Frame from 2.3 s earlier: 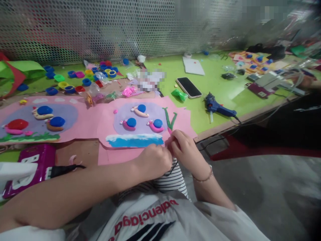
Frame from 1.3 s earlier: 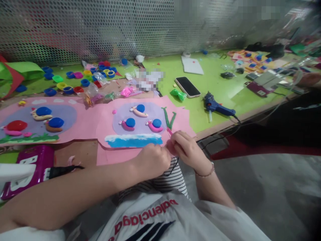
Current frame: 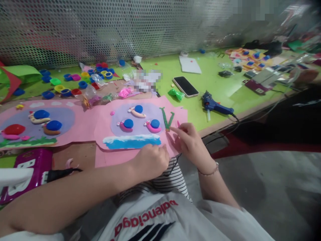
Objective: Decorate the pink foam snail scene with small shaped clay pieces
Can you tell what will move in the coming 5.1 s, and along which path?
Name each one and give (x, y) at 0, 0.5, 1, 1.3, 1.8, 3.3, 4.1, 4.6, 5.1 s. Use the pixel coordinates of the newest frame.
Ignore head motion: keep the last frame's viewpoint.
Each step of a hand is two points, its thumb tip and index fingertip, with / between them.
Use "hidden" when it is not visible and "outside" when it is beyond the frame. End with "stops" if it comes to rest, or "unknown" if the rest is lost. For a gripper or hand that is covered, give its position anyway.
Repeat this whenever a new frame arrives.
pink plastic sculpting tool: (178, 125) (171, 135) (180, 126) (182, 125) (182, 126) (170, 135) (167, 135) (168, 134) (174, 141)
left hand: (164, 156)/(164, 151) (165, 145)/(166, 132) (164, 145)/(167, 130) (165, 145)/(166, 131) (164, 145)/(166, 130) (164, 145)/(166, 131) (166, 153)/(162, 151) stops
right hand: (182, 137)/(170, 130) (174, 145)/(171, 147) (181, 138)/(171, 129) (180, 137)/(169, 128) (181, 136)/(170, 128) (173, 146)/(170, 147) (170, 141)/(169, 147) (171, 141)/(169, 147) (169, 139)/(168, 139)

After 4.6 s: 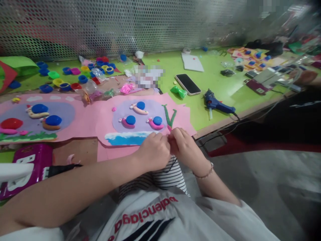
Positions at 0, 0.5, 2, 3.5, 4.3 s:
pink plastic sculpting tool: (171, 131) (177, 138) (172, 137) (170, 134) (170, 131)
right hand: (173, 138)/(172, 145) (171, 137)/(170, 136) (172, 139)/(172, 142) (173, 140)/(167, 141) (172, 144)/(164, 141)

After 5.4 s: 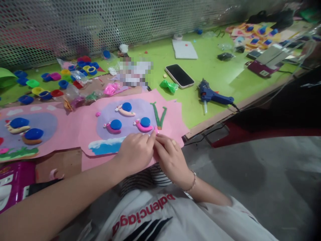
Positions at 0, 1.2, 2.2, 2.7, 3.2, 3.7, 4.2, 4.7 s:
pink plastic sculpting tool: (157, 133) hidden hidden hidden (158, 131) (178, 120) (176, 120) (175, 120)
left hand: (150, 145)/(155, 132) (151, 143)/(155, 130) (151, 143)/(154, 130) (153, 144)/(156, 129) (153, 146)/(156, 133) (155, 143)/(159, 128) stops
right hand: (156, 151)/(150, 139) (158, 149)/(151, 135) (155, 149)/(150, 132) (156, 149)/(151, 132) (162, 144)/(157, 129) (172, 137)/(163, 126) (169, 138)/(160, 127) (167, 138)/(158, 126)

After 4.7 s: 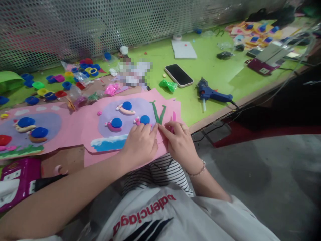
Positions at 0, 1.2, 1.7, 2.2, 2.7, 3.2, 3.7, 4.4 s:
pink plastic sculpting tool: (174, 118) (168, 129) (172, 121) (168, 122) (168, 123) (165, 123) stops
right hand: (167, 136)/(158, 124) (178, 131)/(171, 131) (176, 123)/(173, 122) (174, 122)/(170, 122) (174, 124)/(170, 124) (171, 124)/(164, 123) stops

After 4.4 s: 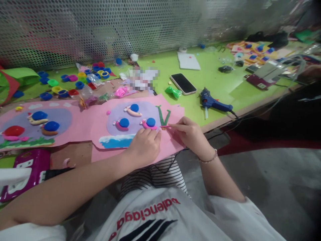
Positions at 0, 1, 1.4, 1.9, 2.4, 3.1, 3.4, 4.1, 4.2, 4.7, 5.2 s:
pink plastic sculpting tool: (168, 127) (168, 128) (181, 127) (176, 130) (174, 129) (169, 129) (167, 130) (170, 129) (170, 129) (168, 129) (171, 127)
right hand: (178, 127)/(168, 127) (177, 130)/(168, 129) (190, 128)/(185, 126) (182, 124)/(184, 125) (179, 125)/(182, 126) (173, 124)/(177, 125) (172, 125)/(174, 126) (175, 123)/(179, 125) (175, 122)/(179, 124) (174, 125)/(176, 126) (176, 123)/(180, 124)

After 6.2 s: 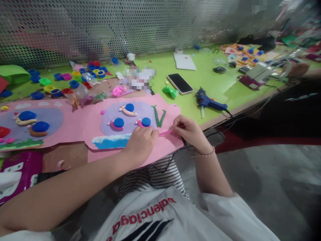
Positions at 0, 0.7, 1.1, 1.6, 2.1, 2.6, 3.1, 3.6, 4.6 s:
left hand: (152, 136)/(154, 136) (159, 145)/(158, 149) (160, 148)/(160, 151) (160, 148)/(160, 151) (160, 149)/(160, 152) (161, 152)/(160, 154) stops

